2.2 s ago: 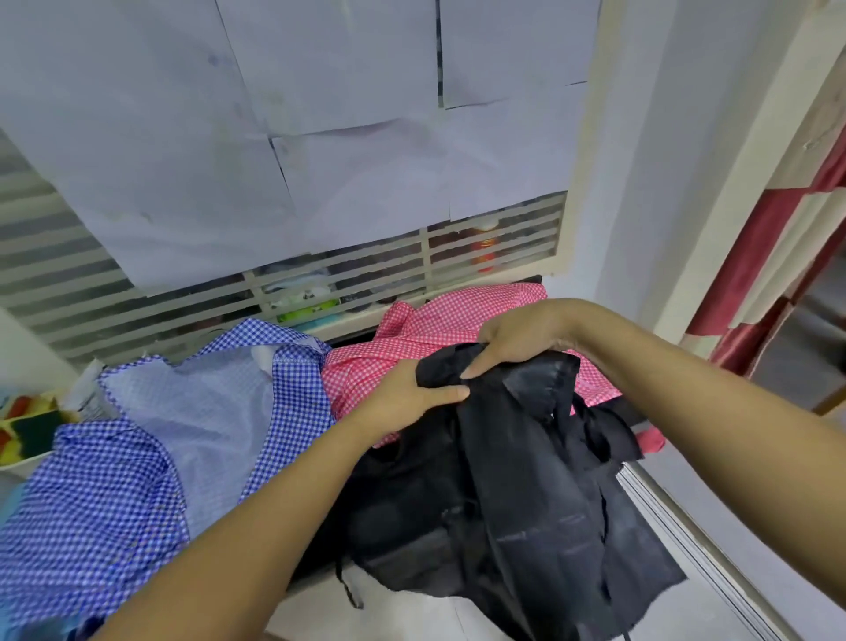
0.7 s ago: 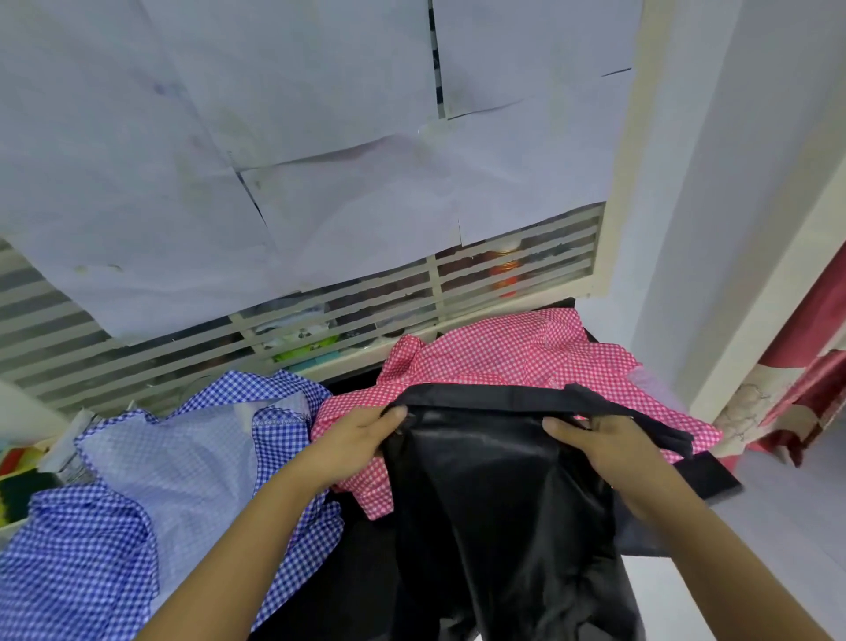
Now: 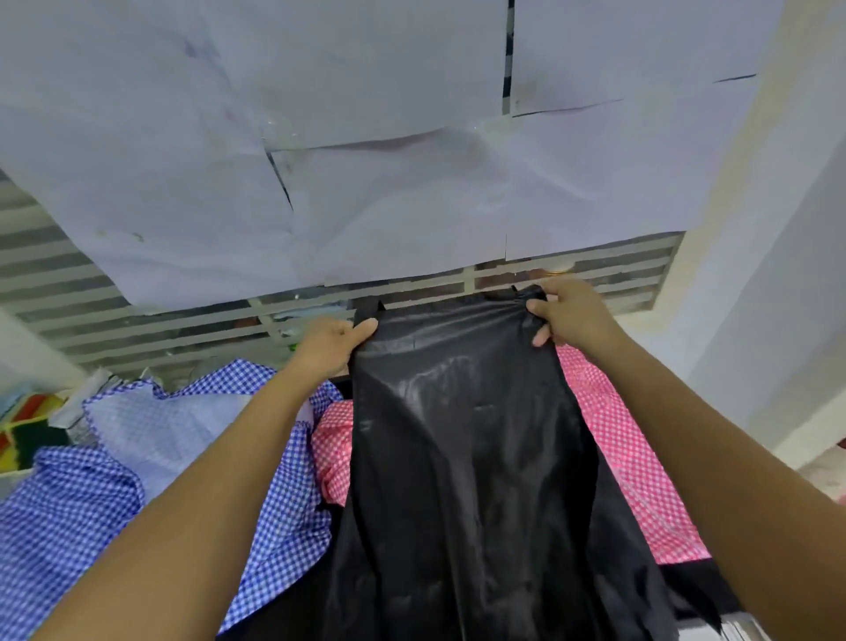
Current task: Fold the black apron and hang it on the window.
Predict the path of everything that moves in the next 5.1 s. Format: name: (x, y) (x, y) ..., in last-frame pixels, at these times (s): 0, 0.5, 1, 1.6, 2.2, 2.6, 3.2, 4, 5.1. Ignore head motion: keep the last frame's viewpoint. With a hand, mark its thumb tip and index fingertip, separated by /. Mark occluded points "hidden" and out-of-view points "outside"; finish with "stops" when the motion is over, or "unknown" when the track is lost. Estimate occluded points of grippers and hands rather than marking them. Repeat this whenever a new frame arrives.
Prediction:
black apron with gold print: (482, 496) (488, 524) (506, 516) (478, 528) (503, 530) (479, 511) (472, 500) (474, 510) (505, 637)
left hand: (374, 319)/(354, 354) (476, 528)/(441, 453) (463, 518)/(428, 444) (320, 565)/(304, 542) (326, 508)/(318, 526) (320, 419)/(310, 432) (504, 571)/(450, 490) (462, 567)/(441, 569) outside
right hand: (532, 302)/(523, 301) (485, 376)/(502, 332) (649, 501)/(628, 462) (626, 515)/(599, 458) (706, 478)/(693, 459) unknown

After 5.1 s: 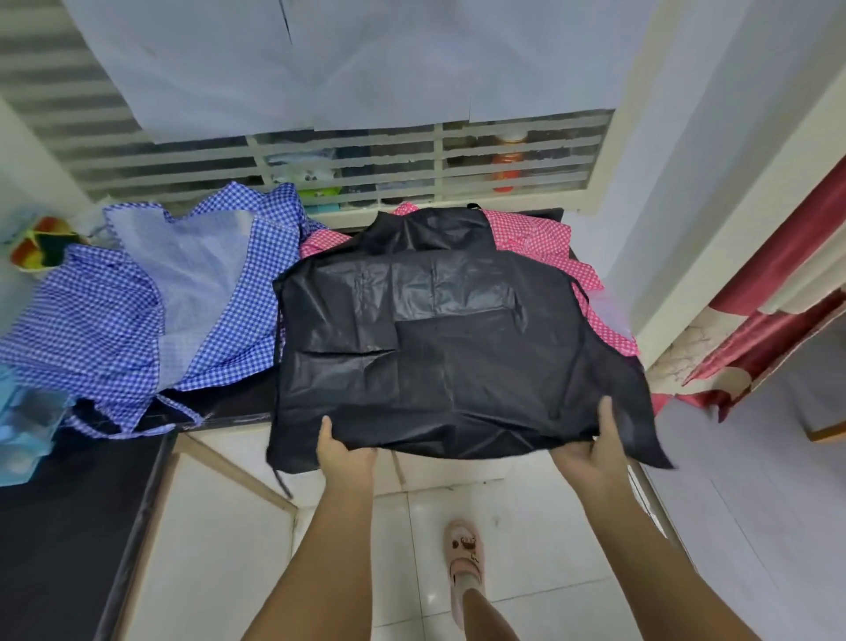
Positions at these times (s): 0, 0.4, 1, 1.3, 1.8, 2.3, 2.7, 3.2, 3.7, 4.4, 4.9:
black apron with gold print: (443, 350) (435, 360) (440, 338) (441, 330) (451, 295) (440, 295) (437, 297) (426, 305) stops
left hand: (334, 408)/(347, 408) (288, 394)/(293, 390) (219, 309)/(224, 302) (288, 271)/(284, 266) (314, 227)/(323, 230) (325, 240)/(332, 245) (366, 239)/(350, 242) (445, 342)/(426, 332) (423, 349)/(419, 349) (354, 393)/(357, 403) (318, 387)/(318, 399)
right hand: (590, 385)/(564, 384) (585, 398)/(567, 389) (666, 322)/(623, 292) (604, 262)/(592, 256) (547, 204)/(533, 216) (520, 221)/(503, 233) (495, 223)/(488, 235) (520, 320)/(525, 335) (557, 349)/(558, 366) (500, 360)/(505, 371) (548, 346)/(544, 358)

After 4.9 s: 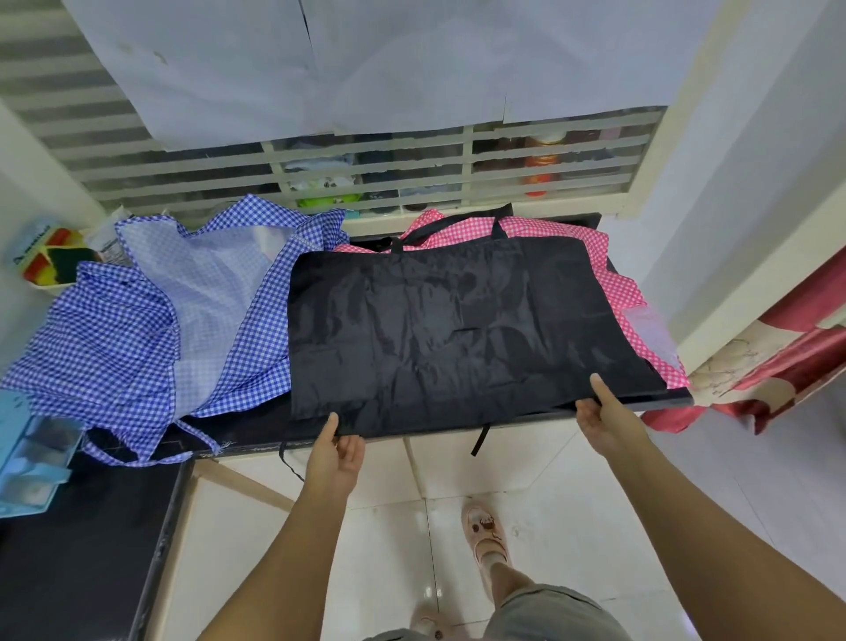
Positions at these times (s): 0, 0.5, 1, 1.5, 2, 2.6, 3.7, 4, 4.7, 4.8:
black apron with gold print: (456, 337) (467, 355) (462, 329) (455, 342) (455, 348) (454, 343) (512, 343) (506, 320) (439, 365) (440, 365)
left hand: (340, 418)/(341, 433) (279, 405)/(290, 414) (288, 309)/(306, 307) (323, 306)/(331, 328) (427, 366)/(413, 347) (474, 354)/(467, 310) (518, 342)/(506, 302) (462, 315)/(458, 329) (336, 371)/(358, 376) (344, 357)/(358, 369)
right hand: (589, 377)/(585, 391) (655, 375)/(655, 387) (602, 267)/(584, 280) (561, 283)/(554, 302) (454, 367)/(444, 358) (579, 361)/(590, 374) (601, 318)/(597, 326) (568, 283)/(571, 298) (481, 452)/(438, 401) (483, 449)/(438, 397)

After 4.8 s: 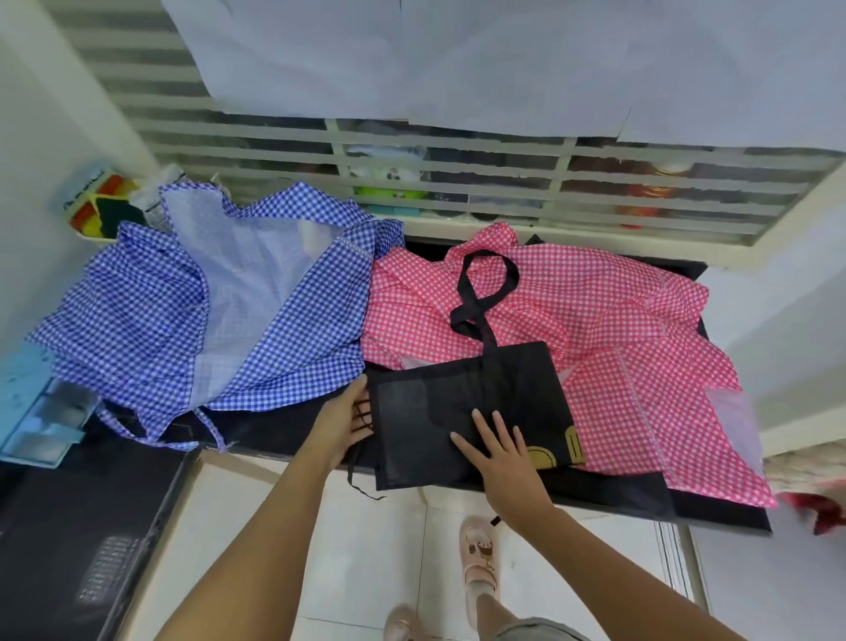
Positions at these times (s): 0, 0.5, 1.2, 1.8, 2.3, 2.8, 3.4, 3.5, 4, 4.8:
black apron with gold print: (472, 414) (471, 414) (470, 414) (471, 416) (471, 419) (470, 419) (533, 413) (532, 416) (481, 430) (474, 447)
left hand: (368, 383)/(381, 400) (360, 388)/(366, 397) (345, 370)/(362, 365) (279, 365)/(270, 379) (223, 432)/(167, 430) (466, 451)/(442, 402) (528, 462)/(533, 388) (525, 462)/(531, 386) (471, 404)/(476, 384) (423, 429)/(428, 403)
right hand: (499, 520)/(462, 446) (491, 523)/(466, 448) (485, 459)/(464, 415) (482, 461)/(470, 417) (451, 480)/(450, 466) (538, 411)/(568, 403) (625, 385)/(612, 382) (599, 405)/(591, 398) (529, 495)/(507, 451) (518, 487)/(491, 464)

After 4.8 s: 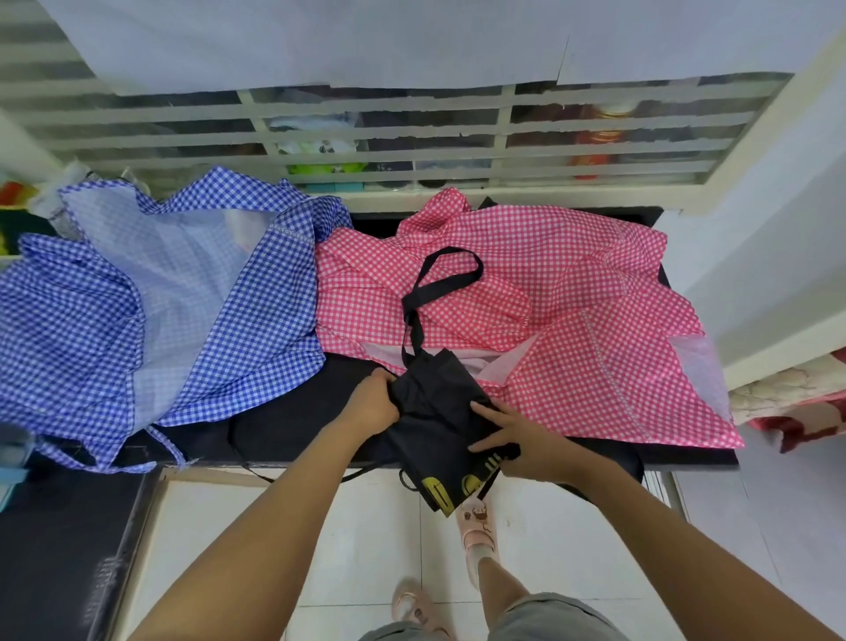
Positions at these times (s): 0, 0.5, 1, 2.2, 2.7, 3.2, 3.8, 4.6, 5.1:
black apron with gold print: (446, 426) (450, 444) (454, 414) (437, 372) (417, 387) (428, 403) (434, 399) (405, 414) (421, 408)
left hand: (392, 414)/(395, 387) (412, 422)/(409, 417) (410, 370)/(429, 375) (418, 441)/(434, 418) (420, 435)/(418, 423) (405, 407)/(405, 410) (400, 386)/(383, 386) (376, 410)/(354, 409) (396, 385)/(410, 385)
right hand: (493, 459)/(464, 440) (453, 411)/(458, 399) (450, 373)/(458, 358) (618, 354)/(654, 329) (493, 399)/(443, 382) (469, 389)/(462, 395) (461, 353)/(461, 360) (416, 408)/(416, 375) (408, 393)/(400, 360)

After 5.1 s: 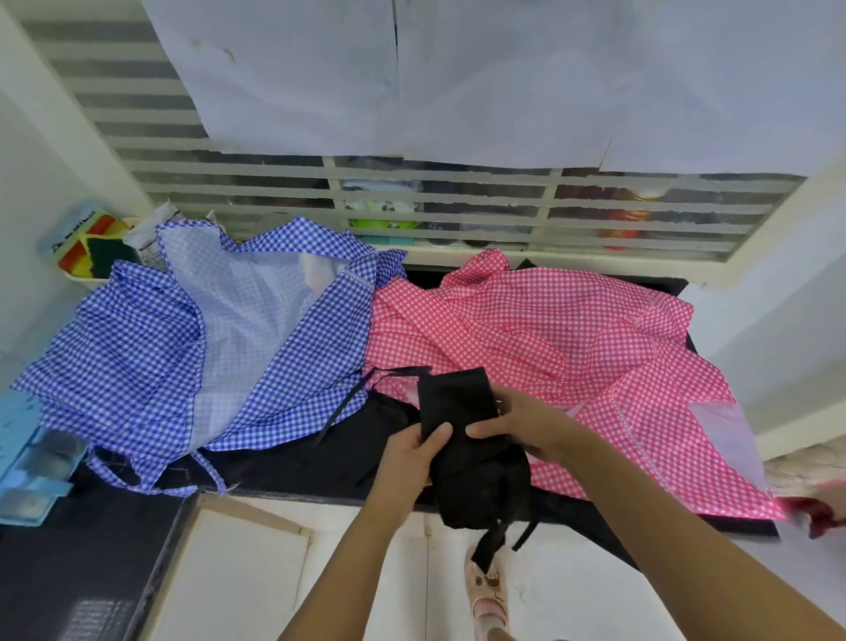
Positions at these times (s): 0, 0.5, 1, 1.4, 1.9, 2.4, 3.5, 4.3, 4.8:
black apron with gold print: (472, 449) (493, 453) (496, 465) (493, 458) (477, 396) (471, 311) (496, 450) (490, 409) (477, 390)
left hand: (450, 425)/(460, 426) (472, 424)/(486, 432) (452, 401)/(490, 412) (497, 427)/(509, 427) (489, 371)/(492, 355) (462, 276)/(477, 282) (501, 406)/(508, 406) (477, 375)/(496, 379) (455, 366)/(497, 359)
right hand: (462, 434)/(452, 401) (502, 443)/(486, 423) (520, 429)/(483, 407) (508, 426)/(469, 420) (494, 396)/(477, 330) (560, 264)/(528, 264) (577, 225)/(586, 275) (486, 354)/(470, 378) (472, 384)/(467, 379)

